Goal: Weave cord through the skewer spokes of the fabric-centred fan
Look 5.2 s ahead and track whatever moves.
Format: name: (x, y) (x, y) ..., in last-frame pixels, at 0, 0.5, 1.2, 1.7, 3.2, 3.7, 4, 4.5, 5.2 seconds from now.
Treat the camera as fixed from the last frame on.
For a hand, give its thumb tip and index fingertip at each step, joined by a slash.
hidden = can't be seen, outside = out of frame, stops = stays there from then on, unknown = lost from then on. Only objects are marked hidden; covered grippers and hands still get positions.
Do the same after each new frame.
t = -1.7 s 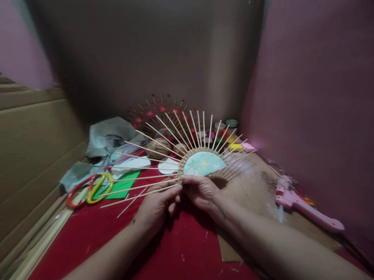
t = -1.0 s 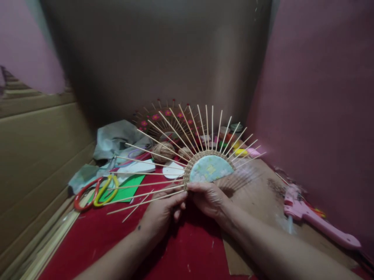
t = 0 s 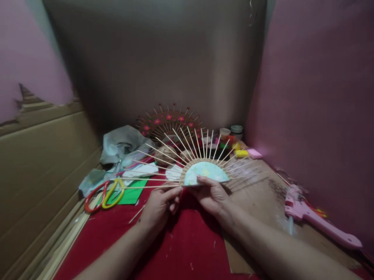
left hand: (183, 187)/(182, 191) (181, 185)/(180, 186) (180, 183)/(177, 189) (181, 183)/(174, 196) (185, 188)/(186, 199) (189, 193)/(191, 200) (187, 194)/(188, 192) (182, 190)/(184, 191) (180, 190)/(180, 193)
right hand: (197, 178)/(200, 174) (196, 178)/(200, 175) (195, 179)/(198, 176) (195, 180)/(195, 177) (193, 182)/(192, 178) (194, 184)/(192, 181) (195, 185)/(193, 177) (194, 187)/(190, 184) (192, 189)/(190, 185)

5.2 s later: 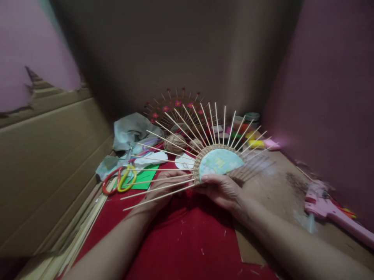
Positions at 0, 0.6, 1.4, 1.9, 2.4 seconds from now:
skewer fan with fabric centre: (217, 156) (218, 157) (225, 155) stops
thin tan weaving cord: hidden (184, 174) (170, 173) stops
left hand: (190, 179)/(190, 182) (175, 182)/(175, 181) (141, 181)/(141, 179) (142, 177)/(139, 173) (145, 176)/(145, 174)
right hand: (202, 180)/(200, 175) (203, 178)/(202, 174) (205, 173)/(205, 171) stops

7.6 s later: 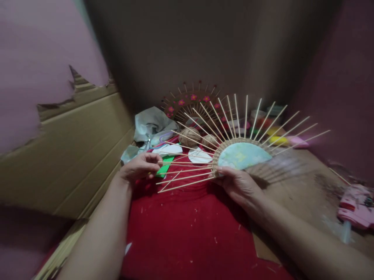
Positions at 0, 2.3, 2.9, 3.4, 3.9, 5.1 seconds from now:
skewer fan with fabric centre: (240, 152) (225, 153) (224, 156) (225, 158) (229, 156) (239, 157)
thin tan weaving cord: (184, 165) hidden hidden (199, 159) (197, 157) (189, 161)
right hand: (217, 169)/(218, 168) (217, 178)/(210, 173) (217, 175)/(212, 159) (215, 179)/(214, 169) (217, 174)/(219, 169) (219, 172)/(222, 167)

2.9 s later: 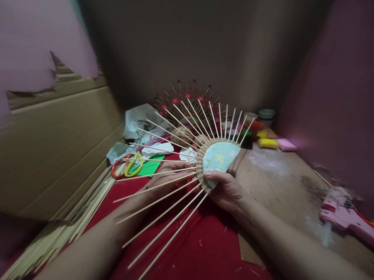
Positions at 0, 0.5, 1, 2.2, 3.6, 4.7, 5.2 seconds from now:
skewer fan with fabric centre: (214, 156) (214, 158) (218, 156) (228, 158) (213, 160) (248, 146) (254, 144)
thin tan weaving cord: hidden (188, 159) (187, 157) (179, 161) (187, 162) (213, 145) (218, 127)
left hand: (194, 173)/(200, 170) (193, 173)/(197, 173) (171, 165)/(167, 168) (154, 160)/(157, 149) (182, 162)/(182, 163) (204, 130)/(204, 132) (210, 103)/(209, 103)
right hand: (205, 175)/(201, 159) (203, 179)/(203, 169) (206, 175)/(208, 169) (208, 172)/(212, 168) (206, 185)/(203, 174) (239, 165)/(238, 159) (243, 162)/(241, 158)

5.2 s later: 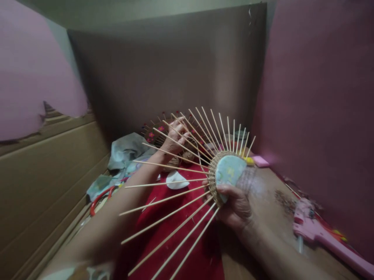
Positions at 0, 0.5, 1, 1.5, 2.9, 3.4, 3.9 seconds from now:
skewer fan with fabric centre: (224, 171) (224, 173) (216, 178) (205, 186) (204, 190) (210, 186) (213, 187)
thin tan weaving cord: (199, 154) (184, 162) (186, 183) (179, 185) (178, 191) (178, 186) (171, 185)
left hand: (190, 135)/(189, 134) (166, 146)/(167, 149) (176, 188)/(183, 175) (190, 197)/(194, 194) (185, 199)/(186, 199) (166, 196)/(166, 194) (150, 186)/(149, 185)
right hand: (217, 190)/(216, 185) (216, 192)/(215, 184) (208, 201)/(207, 193) (200, 210)/(197, 189) (202, 207)/(196, 190) (204, 200)/(204, 189) (205, 196)/(208, 188)

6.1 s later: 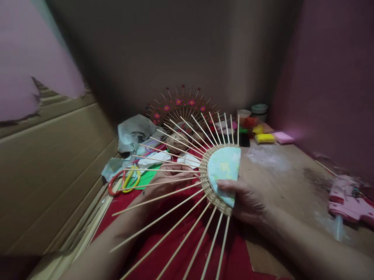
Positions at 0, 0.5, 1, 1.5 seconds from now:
skewer fan with fabric centre: (217, 169) (222, 176) stops
left hand: (196, 176)/(198, 179) (201, 178)/(202, 176) (201, 179)/(202, 177) (191, 174)/(192, 174)
right hand: (220, 184)/(208, 168) (226, 189)/(209, 166) (225, 188)/(206, 167) (227, 191)/(205, 170)

